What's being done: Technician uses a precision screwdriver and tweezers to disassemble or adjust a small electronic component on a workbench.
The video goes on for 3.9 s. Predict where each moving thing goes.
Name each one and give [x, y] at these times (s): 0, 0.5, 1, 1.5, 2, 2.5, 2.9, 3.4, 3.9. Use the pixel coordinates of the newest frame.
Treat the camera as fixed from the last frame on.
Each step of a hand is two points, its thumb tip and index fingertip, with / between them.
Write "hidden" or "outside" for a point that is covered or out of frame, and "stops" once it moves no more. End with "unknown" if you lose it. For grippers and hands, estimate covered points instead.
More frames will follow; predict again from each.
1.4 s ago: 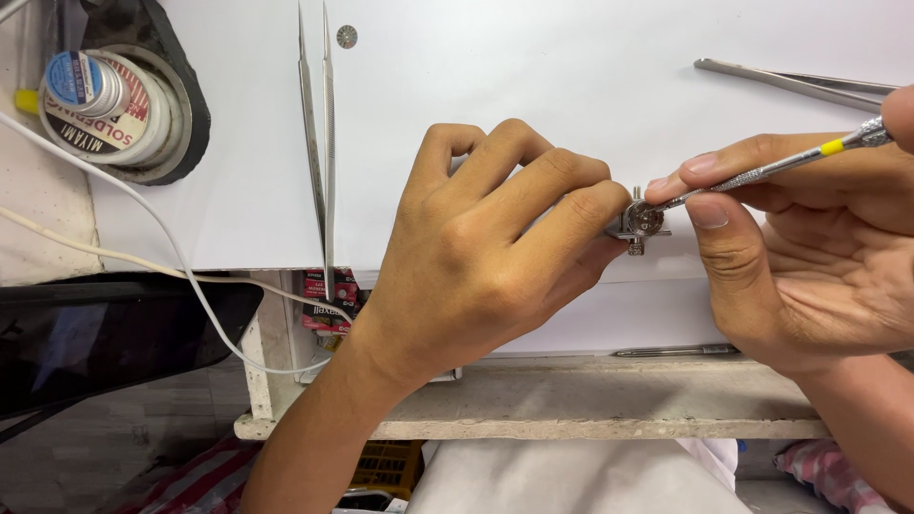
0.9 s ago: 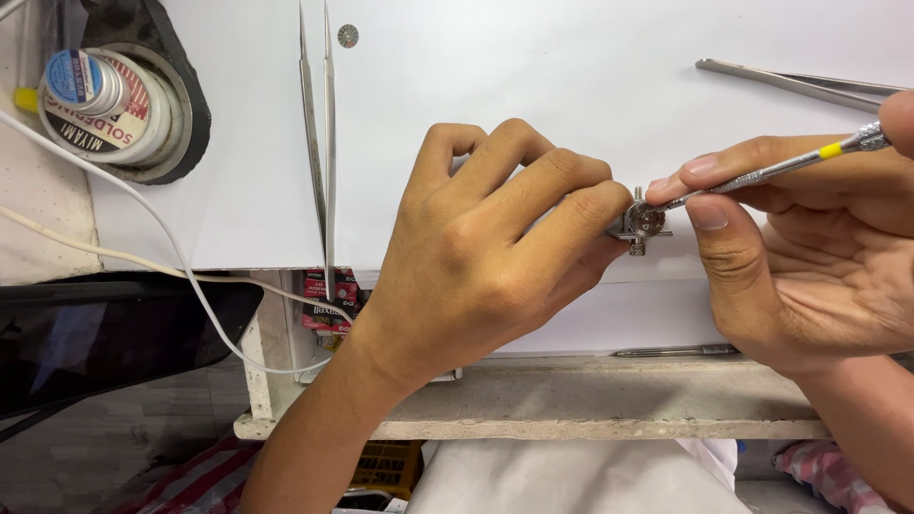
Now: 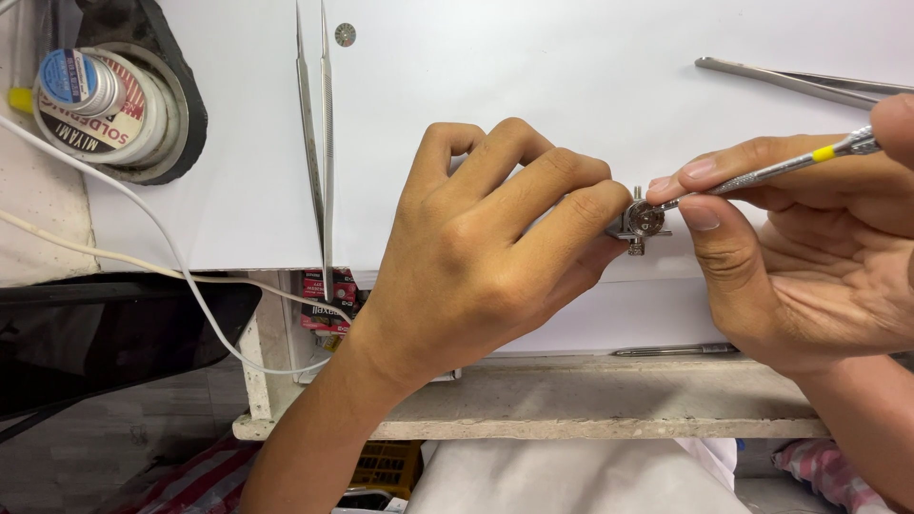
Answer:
silver precision screwdriver with yellow band: [768, 171] [774, 161] [775, 162] [770, 169] [767, 169] [764, 169] [760, 169] [776, 153] [768, 159]
right hand: [695, 184]/[856, 96] [711, 174]/[870, 85] [712, 171]/[769, 170] [695, 183]/[882, 95] [691, 179]/[881, 94] [690, 183]/[885, 95] [688, 186]/[887, 98] [707, 168]/[831, 103] [699, 170]/[877, 78]

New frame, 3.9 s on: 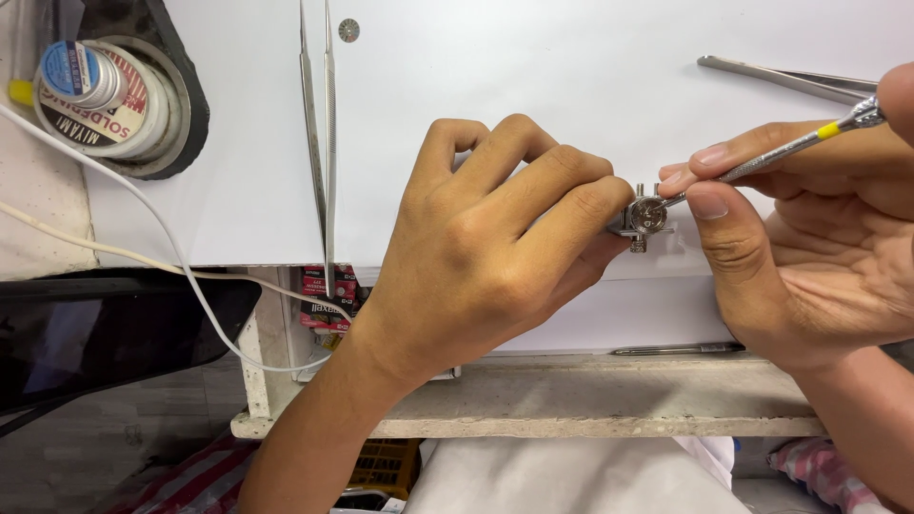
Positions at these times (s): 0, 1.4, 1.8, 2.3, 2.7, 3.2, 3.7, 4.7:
right hand: [701, 169]/[879, 76] [698, 179]/[898, 80] [701, 172]/[886, 81] [697, 175]/[904, 74] [697, 176]/[905, 76] [696, 180]/[898, 75] [691, 178]/[894, 84] [695, 157]/[900, 60]

